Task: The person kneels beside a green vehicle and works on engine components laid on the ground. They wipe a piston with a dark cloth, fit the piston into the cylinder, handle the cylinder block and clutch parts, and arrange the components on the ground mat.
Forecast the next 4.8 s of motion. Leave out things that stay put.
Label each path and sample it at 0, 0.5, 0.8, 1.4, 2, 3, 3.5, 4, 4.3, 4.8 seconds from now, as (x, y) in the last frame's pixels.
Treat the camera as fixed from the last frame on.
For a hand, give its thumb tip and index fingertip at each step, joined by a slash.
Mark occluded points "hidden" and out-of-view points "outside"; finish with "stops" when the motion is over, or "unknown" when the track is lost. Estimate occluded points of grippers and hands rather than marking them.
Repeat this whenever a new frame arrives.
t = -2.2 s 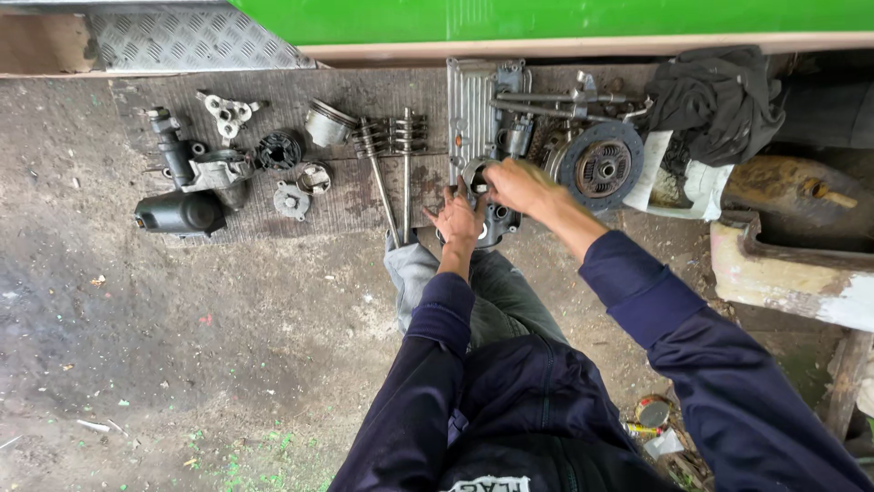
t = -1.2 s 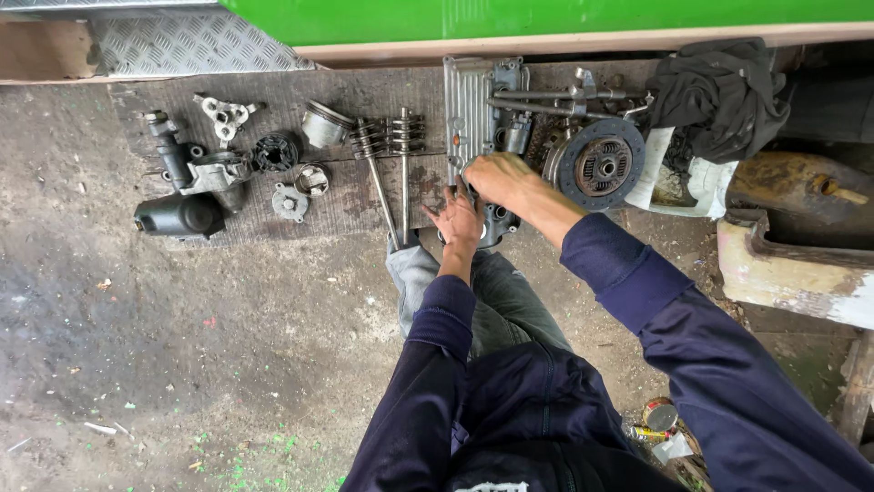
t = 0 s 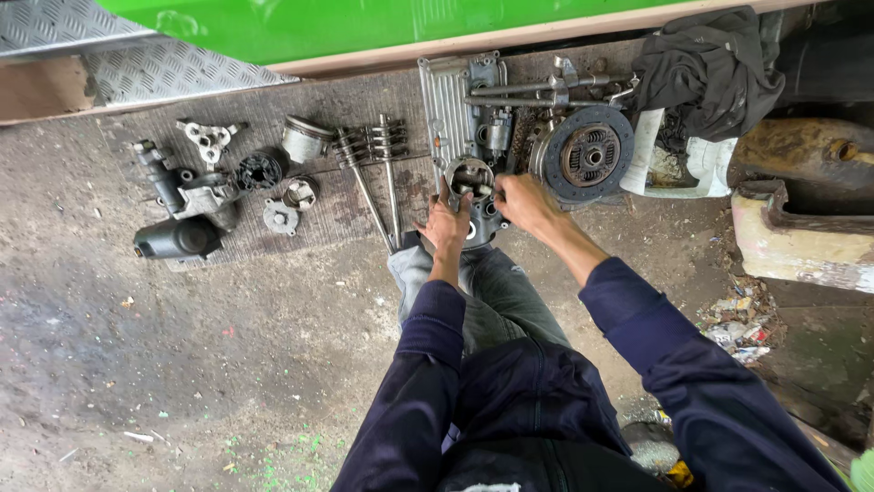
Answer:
metal piston: (470, 179) (470, 180) (473, 178) (472, 178) (469, 177) (467, 177) (508, 179) (571, 157) (617, 157) (743, 127)
dark cloth: (709, 74) (709, 74) (709, 74) (709, 74) (709, 74) (709, 74) (709, 74) (709, 74) (706, 72) (782, 93)
thin metal scraper tool: (492, 191) (493, 189) (491, 194) (489, 187) (531, 203) hidden hidden hidden hidden hidden
left hand: (475, 190)/(441, 169) (471, 188)/(438, 168) (477, 190)/(441, 168) (477, 188)/(440, 164) (473, 190)/(422, 160) (491, 199)/(430, 152) (529, 207)/(495, 148) (584, 190)/(536, 129) (627, 189)/(600, 128) (746, 163)/(730, 93)
right hand: (496, 201)/(496, 199) (501, 199)/(498, 188) (498, 195)/(501, 203) (494, 195)/(492, 193) (541, 219)/(539, 202) (506, 159)/(515, 140) (548, 190)/(548, 174) (729, 126)/(736, 117) (717, 110)/(726, 108) (834, 96)/(835, 84)

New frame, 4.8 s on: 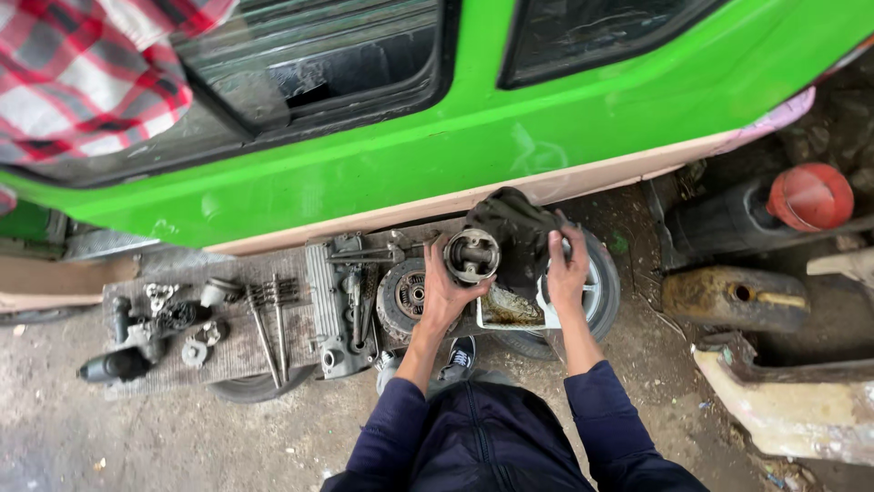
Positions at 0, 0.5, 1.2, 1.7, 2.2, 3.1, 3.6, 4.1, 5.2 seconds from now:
metal piston: (471, 256) (451, 257) (444, 252) (442, 238) (436, 259) (409, 232) (419, 250) (420, 247) (430, 258)
dark cloth: (519, 235) (513, 222) (471, 305) (474, 286) (475, 281) (466, 268) (460, 276) (461, 271) (470, 278)
left hand: (490, 282)/(448, 235) (469, 283)/(420, 238) (458, 288)/(446, 230) (452, 273)/(426, 213) (441, 295)/(432, 223) (424, 262)/(385, 203) (431, 288)/(401, 216) (432, 285)/(397, 215) (438, 300)/(411, 222)
right hand: (554, 233)/(557, 226) (507, 221)/(543, 180) (476, 284)/(468, 250) (469, 259)/(457, 245) (477, 280)/(455, 249) (459, 234)/(455, 205) (435, 254)/(414, 232) (452, 254)/(440, 232) (461, 260)/(446, 245)

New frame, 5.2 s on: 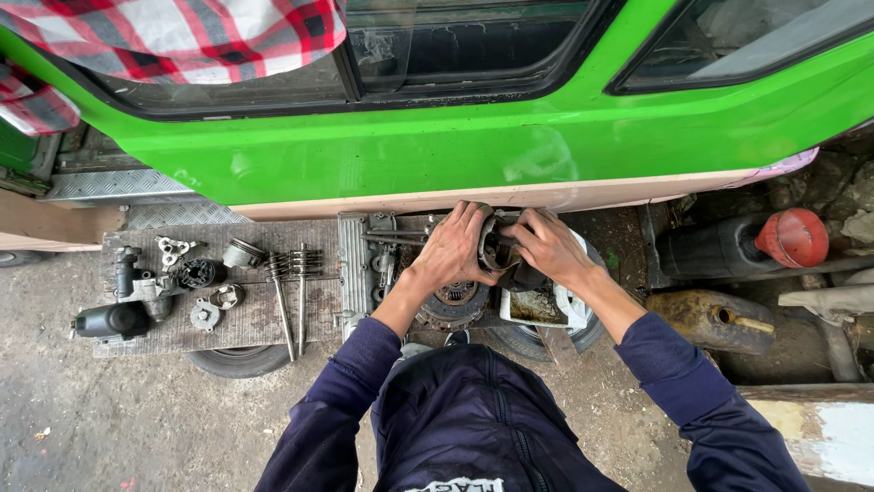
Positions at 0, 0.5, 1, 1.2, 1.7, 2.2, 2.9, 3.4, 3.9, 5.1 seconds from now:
metal piston: (494, 243) (490, 241) (492, 229) (493, 225) (497, 225) (473, 217) (486, 227) (476, 233) (486, 239) (505, 246)
dark cloth: (526, 268) (529, 262) (510, 260) (506, 258) (514, 268) (531, 255) (513, 279) (526, 269) (530, 263) (539, 272)
left hand: (496, 285)/(482, 206) (495, 278)/(466, 201) (490, 238)/(485, 194) (480, 234)/(484, 191) (503, 259)/(488, 198) (486, 246)/(448, 191) (490, 262)/(470, 201) (486, 261)/(453, 206) (505, 267)/(461, 213) (513, 280)/(493, 213)
right hand: (517, 250)/(508, 233) (530, 245)/(529, 218) (500, 238)/(496, 210) (499, 242)/(492, 218) (508, 240)/(505, 224) (548, 243)/(532, 207) (507, 262)/(489, 229) (542, 252)/(530, 223) (534, 242)/(531, 214) (556, 256)/(518, 244)

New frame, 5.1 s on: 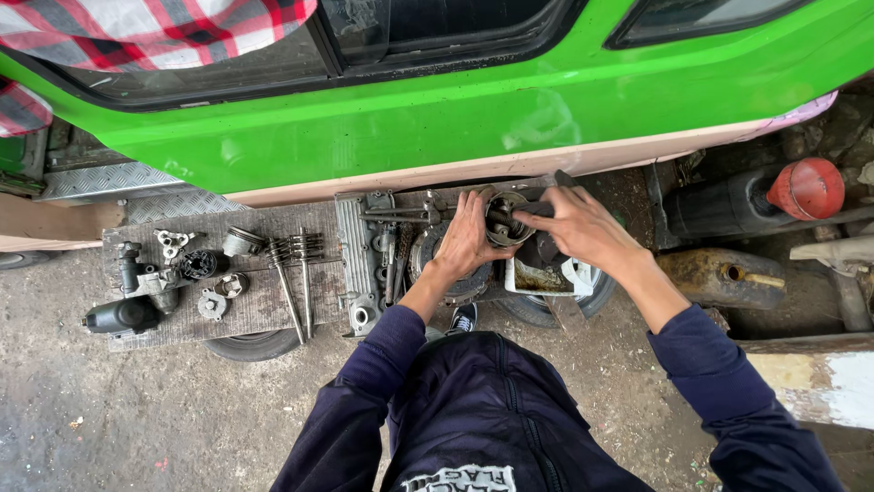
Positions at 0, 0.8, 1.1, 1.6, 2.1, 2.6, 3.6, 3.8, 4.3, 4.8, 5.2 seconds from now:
metal piston: (505, 219) (508, 217) (471, 197) (484, 201) (487, 212) (479, 220) (496, 214) (499, 231) (494, 236) (493, 234) (487, 229)
dark cloth: (542, 243) (530, 261) (538, 235) (515, 236) (519, 232) (546, 213) (556, 205) (548, 221) (524, 241) (512, 220) (515, 215)
left hand: (515, 253)/(492, 185) (511, 253)/(490, 188) (496, 211)/(443, 184) (493, 211)/(465, 189) (486, 223)/(459, 199) (465, 227)/(465, 199) (485, 219)/(475, 195) (494, 237)/(477, 213) (500, 239)/(486, 223) (501, 234)/(483, 221) (501, 229)/(480, 221)
right hand: (558, 226)/(519, 216) (545, 241)/(522, 221) (558, 211)/(552, 179) (518, 235)/(500, 200) (519, 225)/(505, 179) (561, 188)/(588, 167) (598, 176)/(587, 171) (582, 203)/(568, 193) (529, 230)/(530, 193) (520, 220)/(517, 197) (516, 216)/(514, 195)

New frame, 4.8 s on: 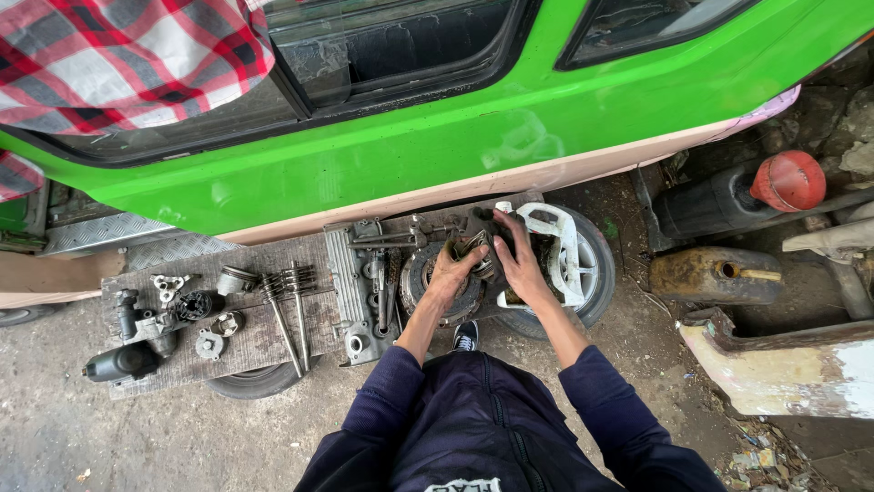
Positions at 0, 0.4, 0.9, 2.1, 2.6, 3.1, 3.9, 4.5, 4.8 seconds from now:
metal piston: (475, 253) (469, 248) (472, 251) (483, 241) (508, 223) (547, 214) (518, 237) stops
dark cloth: (492, 238) (495, 233) (497, 233) (480, 237) (490, 243) (500, 223) (470, 236) (474, 228) (468, 235)
left hand: (483, 252)/(467, 241) (482, 248)/(464, 241) (487, 248)/(465, 239) (475, 244)/(453, 243) (466, 242)/(474, 263) (477, 244)/(479, 233) (487, 254)/(495, 245) (491, 259)/(497, 250) (490, 271)/(500, 266)
right hand: (498, 238)/(495, 216) (495, 234)/(493, 213) (496, 235)/(497, 209) (499, 198)/(485, 202) (538, 201)/(507, 205) (585, 208)/(545, 205) (532, 236)/(527, 231) (520, 237)/(529, 221) (523, 238)/(526, 233)

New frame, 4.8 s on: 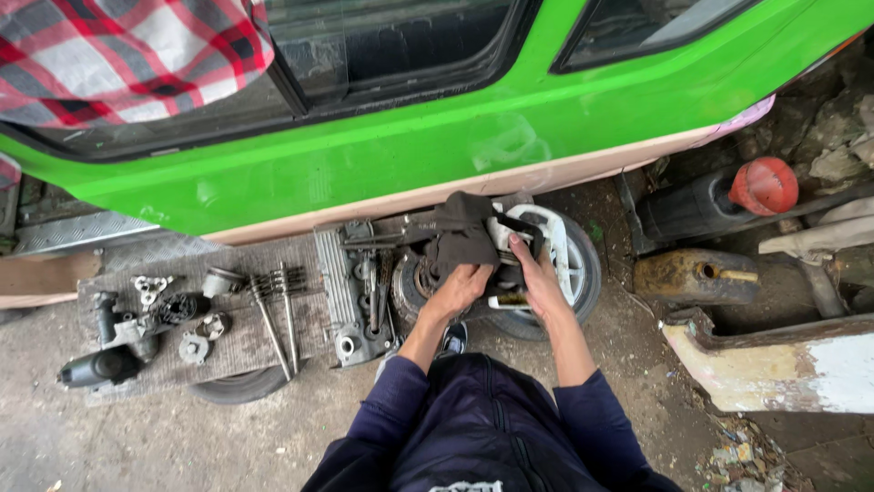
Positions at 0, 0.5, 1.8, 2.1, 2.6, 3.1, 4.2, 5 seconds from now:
metal piston: (508, 242) (487, 267) (497, 244) (522, 233) (516, 237) (513, 247) (503, 242) (479, 258)
dark cloth: (462, 235) (457, 234) (454, 233) (463, 244) (464, 234) (467, 238) (455, 241) (443, 243)
left hand: (483, 272)/(492, 266) (457, 234)/(472, 237) (480, 259)/(480, 259) (432, 240)/(454, 235) (466, 247)/(467, 277) (507, 274)/(492, 267) (464, 230)/(473, 238) (462, 236)/(457, 234)
right hand: (517, 238)/(519, 233) (485, 266)/(503, 229) (500, 241)/(507, 227) (555, 234)/(527, 230) (534, 231)/(533, 227) (516, 232)/(543, 219) (524, 239)/(529, 233) (494, 261)/(505, 216)

